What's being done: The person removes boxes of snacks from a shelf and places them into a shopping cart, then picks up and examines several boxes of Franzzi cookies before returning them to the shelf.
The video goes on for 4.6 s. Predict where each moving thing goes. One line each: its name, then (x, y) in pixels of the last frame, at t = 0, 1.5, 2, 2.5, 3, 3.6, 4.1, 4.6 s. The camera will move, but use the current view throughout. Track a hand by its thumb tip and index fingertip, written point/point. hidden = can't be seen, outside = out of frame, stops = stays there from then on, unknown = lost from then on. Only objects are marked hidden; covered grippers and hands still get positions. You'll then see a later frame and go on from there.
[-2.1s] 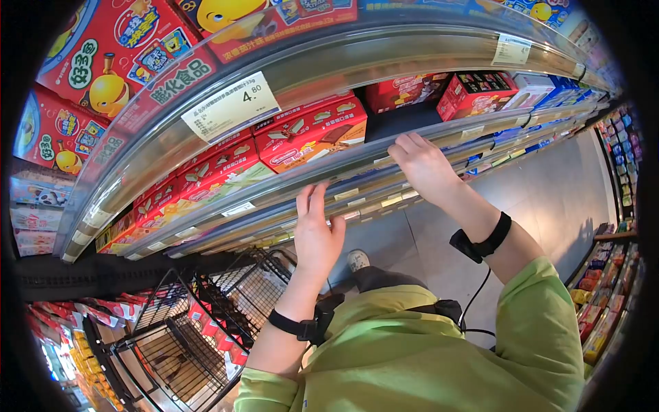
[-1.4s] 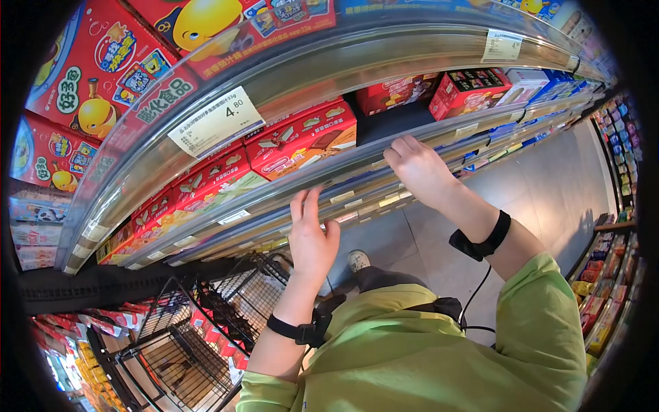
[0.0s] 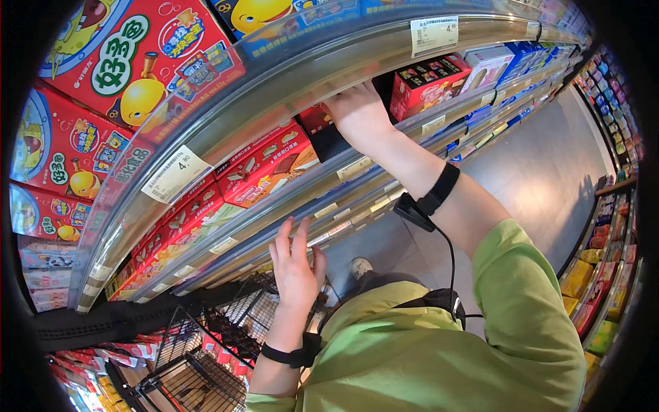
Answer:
red and black cracker box: hidden (208, 338) (208, 338) (208, 338) (200, 339) (190, 399) (211, 366) (298, 335)
left hand: (314, 251)/(306, 222) (258, 332)/(252, 329) (245, 398)/(240, 395) outside outside outside/(189, 401) (205, 387)/(206, 367) (306, 349)/(281, 319)
right hand: (329, 106)/(313, 84) (294, 285)/(287, 287) (241, 362)/(232, 365) (210, 364)/(199, 363) (211, 343)/(190, 338) (168, 391)/(171, 379) (211, 374)/(210, 339) (332, 346)/(283, 321)

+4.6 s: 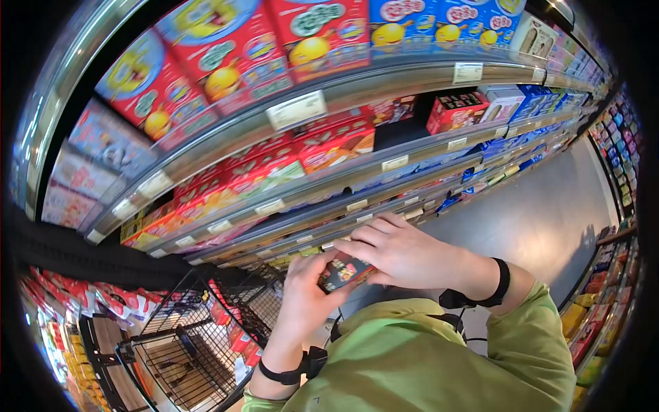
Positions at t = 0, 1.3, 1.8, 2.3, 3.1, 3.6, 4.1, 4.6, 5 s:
red and black cracker box: (345, 271) (397, 123) (394, 124) hidden hidden hidden hidden (398, 116) (398, 116)
red and black cracker box: (219, 304) (219, 304) (219, 304) (219, 304) (219, 304) (218, 302) (208, 357) (237, 327) (283, 292)
left hand: (351, 284)/(336, 250) (387, 180)/(370, 149) (385, 183)/(372, 155) (325, 267)/(306, 252) (215, 342)/(211, 340) (208, 311)/(208, 311) (192, 362)/(206, 360) (196, 339)/(215, 328) (244, 312)/(256, 290)
right hand: (374, 283)/(344, 245) (408, 119)/(399, 93) (404, 108)/(393, 93) (377, 202)/(360, 199) (226, 341)/(215, 337) (246, 329)/(237, 322) (204, 370)/(181, 340) (227, 317)/(230, 298) (321, 304)/(299, 315)

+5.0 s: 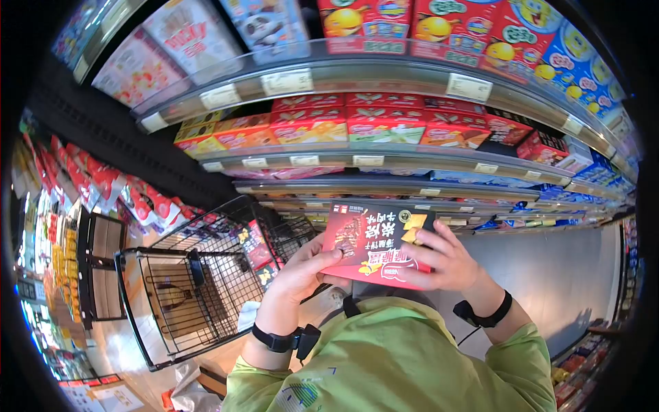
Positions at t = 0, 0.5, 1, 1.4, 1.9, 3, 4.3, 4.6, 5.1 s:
red and black cracker box: (378, 245) (464, 235) (506, 198) (519, 190) (519, 138) (501, 138) hidden hidden hidden
left hand: (339, 254)/(347, 234) (456, 251)/(464, 209) (495, 207)/(479, 171) (514, 202)/(508, 166) (480, 162)/(483, 117) (477, 162)/(484, 119) (387, 242)/(383, 226) (280, 299)/(273, 293) (256, 260)/(251, 262)
right hand: (415, 267)/(402, 271) (478, 256)/(481, 197) (535, 198)/(522, 173) (537, 200)/(535, 166) (533, 151)/(536, 127) (510, 138)/(511, 114) (430, 211)/(416, 199) (322, 264)/(305, 257) (273, 273)/(264, 265)

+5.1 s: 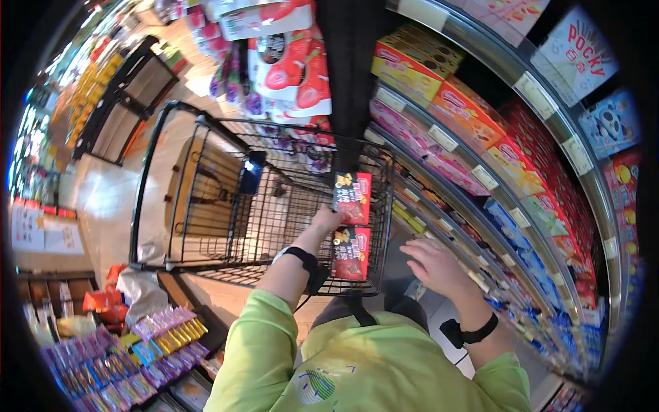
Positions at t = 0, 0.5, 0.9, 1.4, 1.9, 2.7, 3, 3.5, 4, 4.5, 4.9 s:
red and black cracker box: (352, 198) (359, 193) (386, 261) (485, 282) (549, 315) (566, 328) (574, 309) (594, 283) (590, 278) (585, 273) (585, 272)
left hand: (341, 214)/(329, 210) (348, 195)/(333, 190) (345, 233)/(359, 237) (464, 276)/(463, 261) (531, 325)/(549, 307) (554, 338)/(557, 313) (557, 328)/(561, 303) (558, 317)/(562, 300) (555, 320)/(562, 307) (564, 315)/(575, 303) (569, 303)/(582, 285)
right hand: (412, 265)/(406, 251) (443, 282)/(441, 267) (424, 284)/(452, 229) (525, 273)/(511, 256) (573, 323)/(563, 282) (574, 334)/(590, 298) (576, 331)/(588, 309) (593, 298)/(603, 284) (591, 289)/(602, 274) (586, 285)/(599, 270) (587, 281)/(598, 266)

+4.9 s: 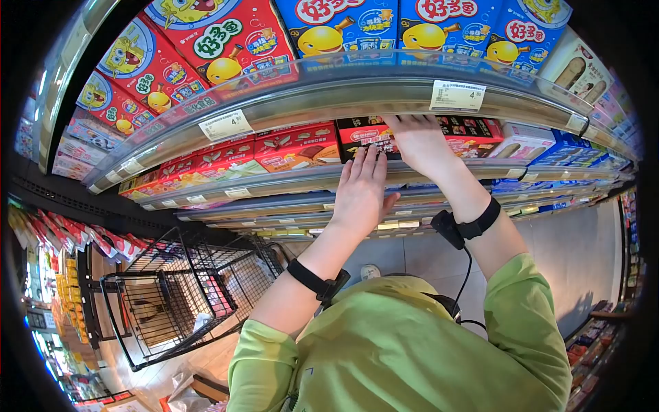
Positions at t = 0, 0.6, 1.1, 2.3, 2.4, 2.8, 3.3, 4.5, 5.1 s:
red and black cracker box: (214, 295) (214, 295) (214, 295) (217, 298) (211, 301) (171, 288) (211, 275) (331, 239) (368, 246)
left hand: (394, 192)/(382, 155) (387, 197)/(370, 161) (244, 295)/(241, 287) (198, 307)/(205, 306) (193, 310)/(197, 308) (162, 320)/(139, 299) (182, 303)/(169, 284) (303, 276)/(252, 235) (345, 266)/(348, 233)
right hand: (401, 138)/(382, 107) (395, 139)/(381, 108) (244, 267)/(231, 256) (205, 296)/(196, 281) (197, 302)/(190, 289) (156, 285)/(166, 260) (209, 259)/(227, 267) (370, 228)/(364, 195) (399, 261)/(395, 219)

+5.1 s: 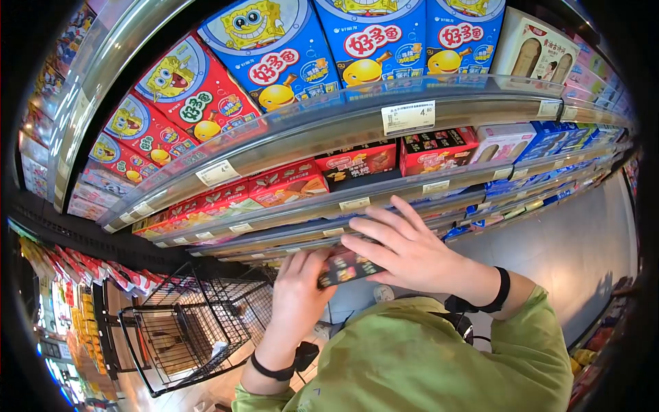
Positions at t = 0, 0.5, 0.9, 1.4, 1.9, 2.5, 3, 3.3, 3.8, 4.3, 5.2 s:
red and black cracker box: (352, 265) (351, 172) (348, 170) (348, 168) (349, 168) (374, 164) (377, 164) (377, 163) (371, 166) stops
left hand: (330, 284)/(327, 255) (326, 206)/(295, 162) (320, 213)/(297, 171) (331, 184)/(317, 145) (304, 151)/(292, 137) (356, 164)/(345, 141) (370, 170)/(363, 137) (369, 169)/(361, 134) (360, 148)/(347, 131) (357, 147)/(344, 137) (355, 223)/(349, 192)
right hand: (375, 276)/(358, 239) (373, 186)/(357, 155) (368, 172)/(353, 142) (363, 169)/(349, 138) (364, 180)/(349, 132) (444, 163)/(432, 130) (441, 159)/(425, 135) (441, 159)/(427, 130) (484, 181)/(473, 159) (472, 212)/(462, 200) (489, 134)/(486, 118)

